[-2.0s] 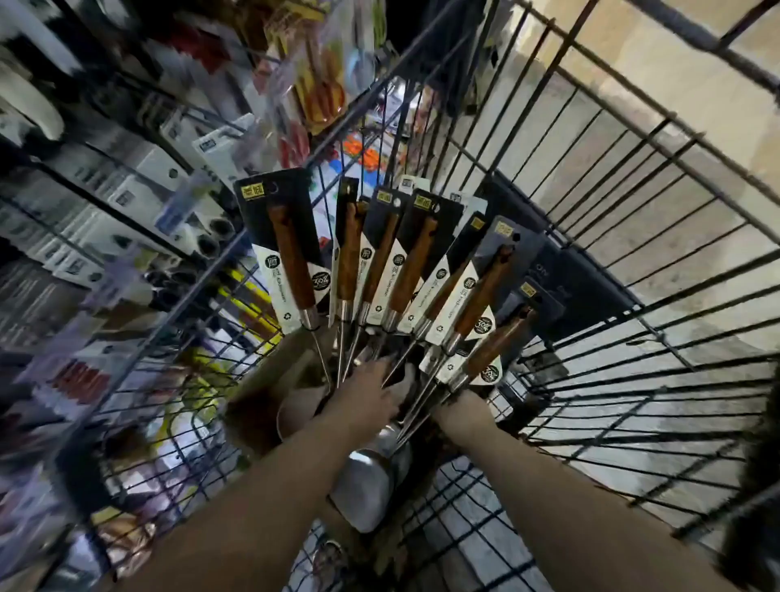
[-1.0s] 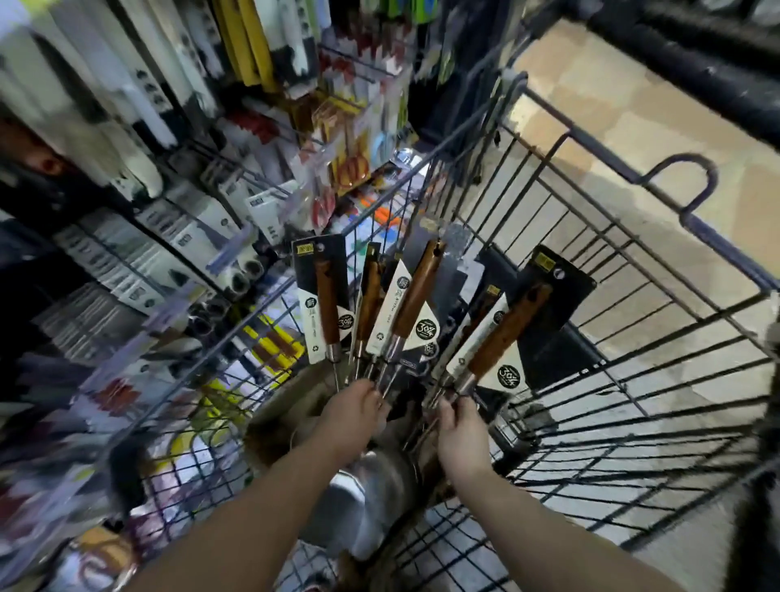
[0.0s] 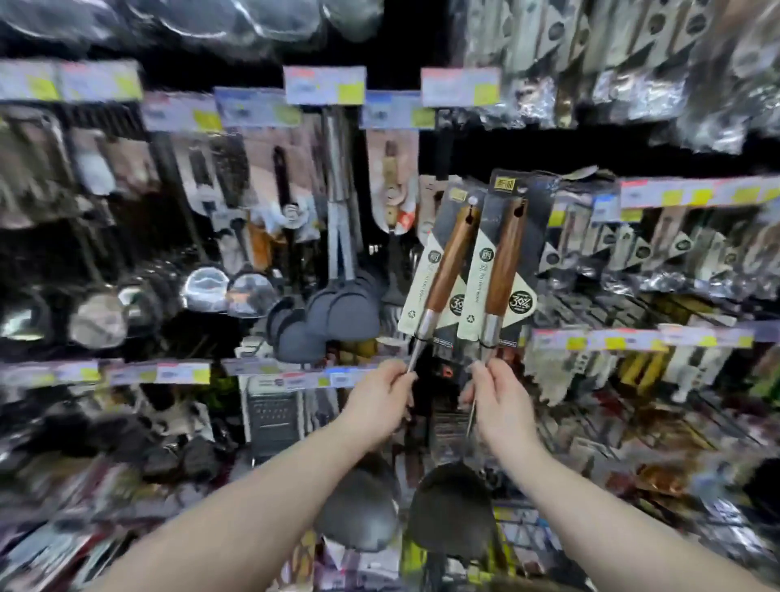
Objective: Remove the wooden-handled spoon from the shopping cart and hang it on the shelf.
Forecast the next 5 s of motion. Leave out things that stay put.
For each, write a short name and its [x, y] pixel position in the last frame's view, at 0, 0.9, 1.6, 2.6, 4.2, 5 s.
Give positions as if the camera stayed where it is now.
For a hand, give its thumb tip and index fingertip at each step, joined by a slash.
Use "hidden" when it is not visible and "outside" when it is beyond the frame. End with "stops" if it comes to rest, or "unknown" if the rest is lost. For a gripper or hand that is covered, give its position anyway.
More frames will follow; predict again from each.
wooden-handled steel spatula: [481, 372] outside outside outside outside hidden
wooden-handled steel spatula: [409, 366] outside outside outside outside outside
left hand: [411, 372]/[413, 389] outside outside outside outside outside
right hand: [476, 364]/[470, 389] outside outside outside outside outside

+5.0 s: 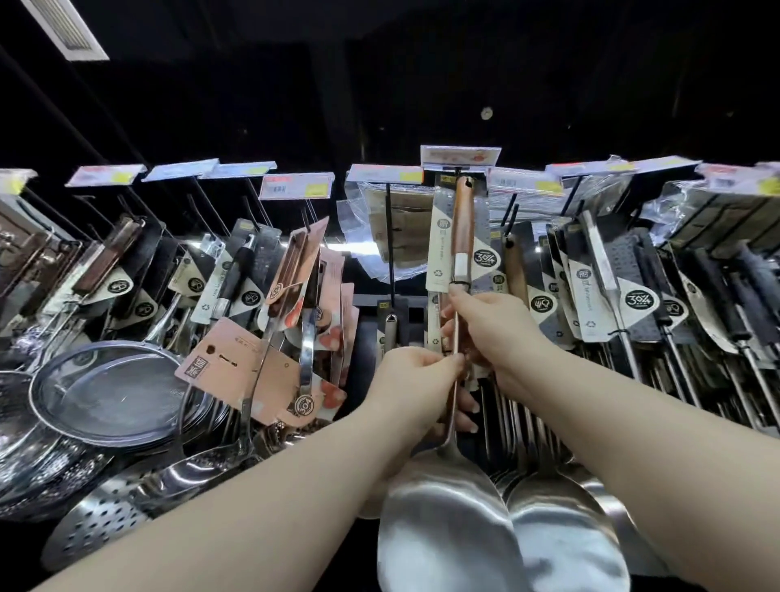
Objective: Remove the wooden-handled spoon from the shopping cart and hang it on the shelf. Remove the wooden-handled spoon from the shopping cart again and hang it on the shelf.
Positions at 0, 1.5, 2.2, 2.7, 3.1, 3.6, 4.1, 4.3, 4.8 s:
wooden-handled steel spatula: [456, 366] [446, 402] [449, 387] stops
left hand: [462, 350]/[473, 376] [392, 386]/[389, 390] [527, 481]/[496, 449] unknown
right hand: [451, 284]/[441, 315] [437, 364]/[437, 379] [586, 468]/[593, 449] unknown

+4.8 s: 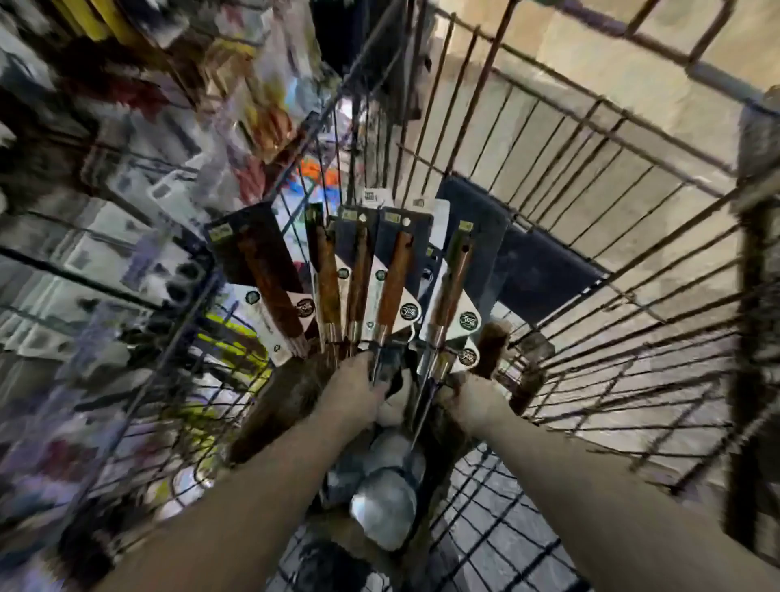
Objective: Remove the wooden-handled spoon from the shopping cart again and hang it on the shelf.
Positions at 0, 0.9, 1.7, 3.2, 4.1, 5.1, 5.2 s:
wooden-handled steel spatula: [429, 393] [468, 397] [243, 182] hidden hidden hidden hidden
wooden-handled steel spatula: [375, 364] [366, 374] [9, 277] hidden hidden hidden hidden
left hand: [386, 383]/[377, 365] [369, 372]/[367, 387] [14, 282]/[31, 332] unknown
right hand: [442, 392]/[448, 389] [469, 392]/[478, 385] [177, 147]/[200, 172] unknown

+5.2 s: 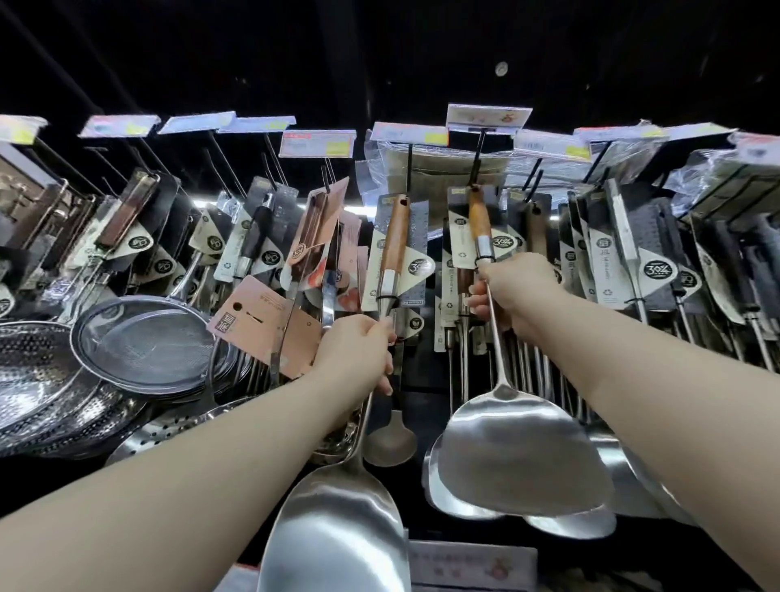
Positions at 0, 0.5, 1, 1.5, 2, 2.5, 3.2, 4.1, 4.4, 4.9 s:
wooden-handled steel spatula: [496, 327] [463, 361] [460, 371] [464, 377] hidden hidden hidden hidden hidden hidden
wooden-handled steel spatula: [375, 369] [376, 362] [389, 353] [455, 335] [484, 337] [495, 325] [492, 334] [462, 366] [458, 358] [452, 351]
left hand: [385, 311]/[400, 336] [382, 308]/[398, 332] [399, 296]/[411, 318] [465, 294]/[476, 324] [498, 334]/[501, 358] [507, 311]/[513, 337] [500, 323]/[504, 356] [438, 347]/[429, 353] [426, 346]/[413, 349] [572, 410]/[530, 375]
right hand: [479, 267]/[475, 274] [459, 315]/[451, 324] [453, 333]/[452, 339] [442, 279]/[443, 295] [477, 271]/[465, 293] [486, 261]/[481, 279] [482, 268]/[475, 293] [453, 319]/[453, 341] [452, 334]/[456, 345] [584, 406]/[588, 371]

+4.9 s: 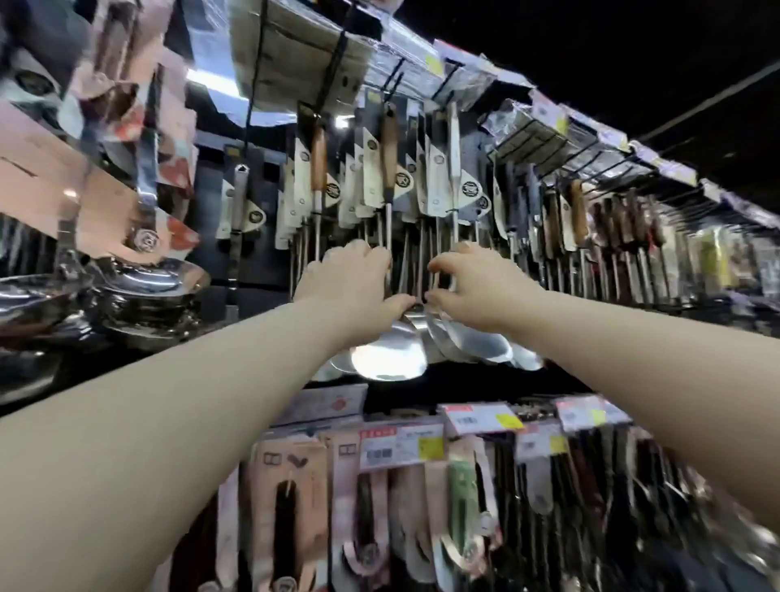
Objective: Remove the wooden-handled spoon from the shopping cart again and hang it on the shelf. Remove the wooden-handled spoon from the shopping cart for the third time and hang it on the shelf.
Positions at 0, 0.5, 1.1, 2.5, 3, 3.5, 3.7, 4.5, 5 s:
left hand: [415, 292]/[384, 267] outside/[773, 430] outside outside outside outside outside outside outside
right hand: [422, 291]/[426, 266] outside outside outside outside outside outside outside outside

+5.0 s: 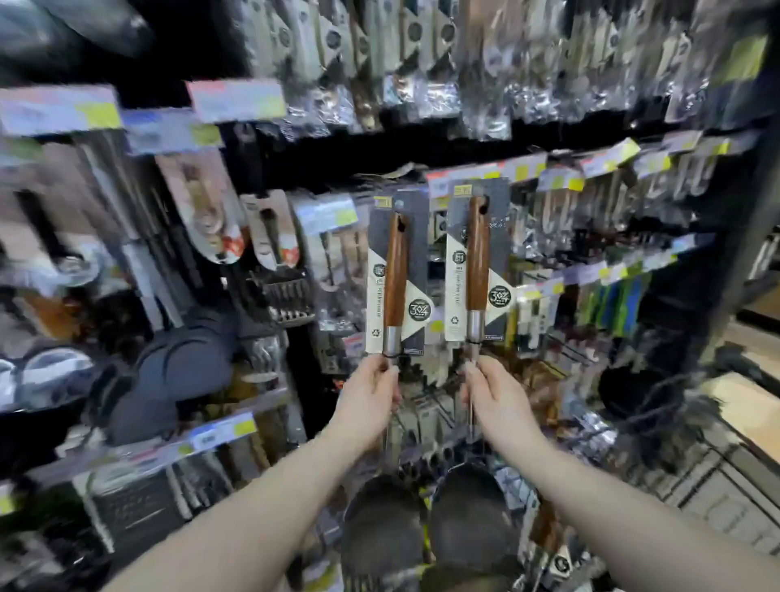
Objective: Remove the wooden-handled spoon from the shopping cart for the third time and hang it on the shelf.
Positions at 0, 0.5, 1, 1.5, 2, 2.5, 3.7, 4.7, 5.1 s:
wooden-handled steel spatula: [473, 372] outside hidden hidden hidden hidden outside hidden hidden
right hand: [468, 363]/[469, 389] outside unknown

